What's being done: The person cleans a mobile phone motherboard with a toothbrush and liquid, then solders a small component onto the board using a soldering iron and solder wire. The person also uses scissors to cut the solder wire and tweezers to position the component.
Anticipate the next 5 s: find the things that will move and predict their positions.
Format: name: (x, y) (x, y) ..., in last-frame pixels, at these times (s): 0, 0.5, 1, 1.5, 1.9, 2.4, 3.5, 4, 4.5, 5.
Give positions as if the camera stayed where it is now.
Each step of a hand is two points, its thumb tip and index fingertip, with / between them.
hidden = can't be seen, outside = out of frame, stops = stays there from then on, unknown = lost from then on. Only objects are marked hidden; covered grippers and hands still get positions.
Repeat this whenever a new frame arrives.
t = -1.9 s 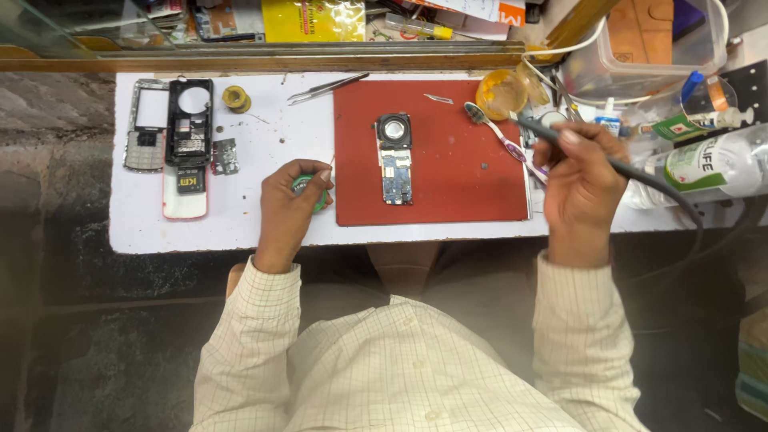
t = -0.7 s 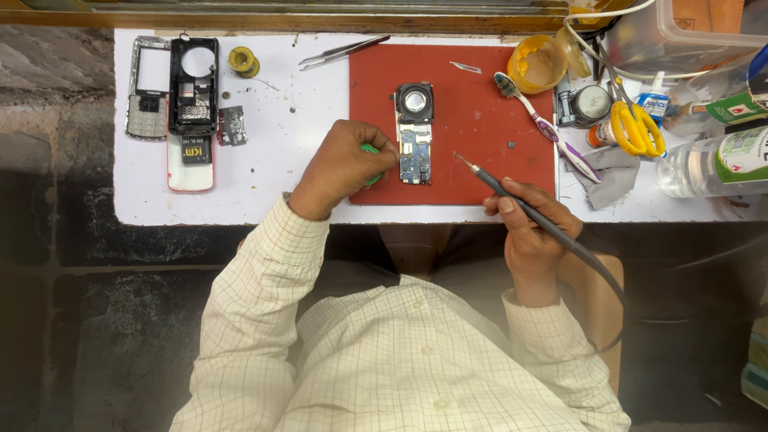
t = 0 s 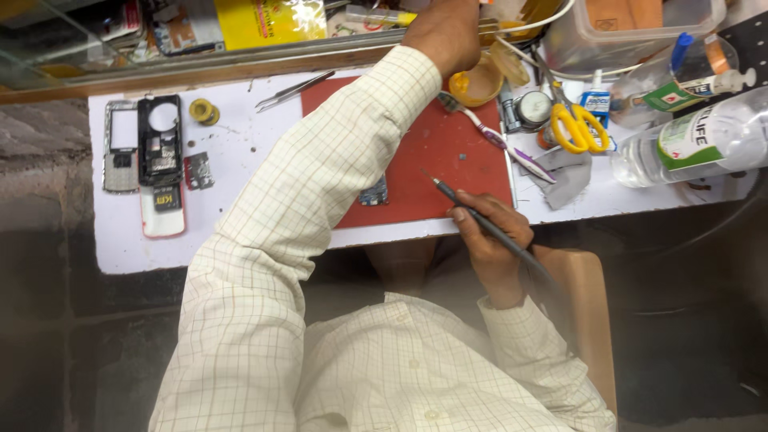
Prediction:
black soldering iron: (478, 217) (478, 222) (491, 214) (477, 220) (459, 220) (441, 221) (431, 221) stops
green solder wire spool: (340, 148) (332, 152) (325, 156) (330, 197) (338, 198) stops
left hand: (464, 50)/(468, 25) (480, 40)/(482, 16) (353, 149)/(348, 155) (353, 192)/(349, 194) (356, 191)/(354, 198) (356, 188)/(350, 198) stops
right hand: (458, 209)/(459, 192) (454, 212)/(457, 195) (479, 216)/(483, 199) (478, 218)/(477, 209) (442, 217)/(448, 206) (420, 213)/(430, 204) (407, 211)/(416, 203) stops

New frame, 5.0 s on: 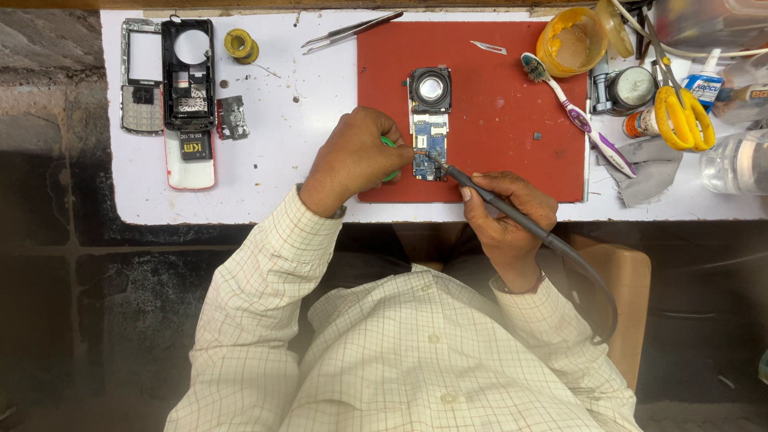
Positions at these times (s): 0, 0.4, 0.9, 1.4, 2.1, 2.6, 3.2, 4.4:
black soldering iron: (494, 199) (494, 199) (494, 199) (493, 199) (492, 201) (493, 202) (493, 202) (512, 204)
right hand: (467, 184)/(479, 176) (467, 184)/(479, 175) (465, 184)/(477, 175) (465, 183)/(475, 174) (464, 185)/(476, 176) (465, 186)/(477, 177) (466, 187)/(477, 179) (484, 188)/(496, 177)

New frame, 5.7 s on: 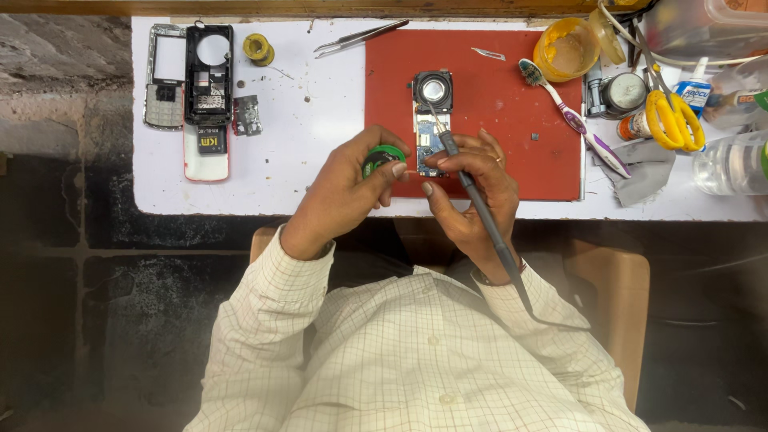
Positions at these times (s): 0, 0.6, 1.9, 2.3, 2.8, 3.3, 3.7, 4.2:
black soldering iron: (470, 188) (462, 194) (485, 190) (486, 193) (506, 194) (505, 196) (470, 219) (467, 225)
green solder wire spool: (384, 163) (385, 167) (394, 162) (399, 174) (393, 188) (377, 152) (391, 163) (396, 168)
left hand: (404, 167)/(405, 156) (408, 176)/(404, 162) (421, 173)/(416, 158) (423, 184)/(422, 170) (419, 200)/(417, 182) (400, 164)/(395, 154) (410, 179)/(408, 174) (421, 191)/(418, 176)
right hand: (426, 186)/(443, 166) (422, 180)/(434, 173) (454, 181)/(464, 167) (452, 185)/(462, 173) (472, 194)/(479, 173) (469, 190)/(491, 174) (437, 194)/(453, 204) (436, 212)/(446, 216)

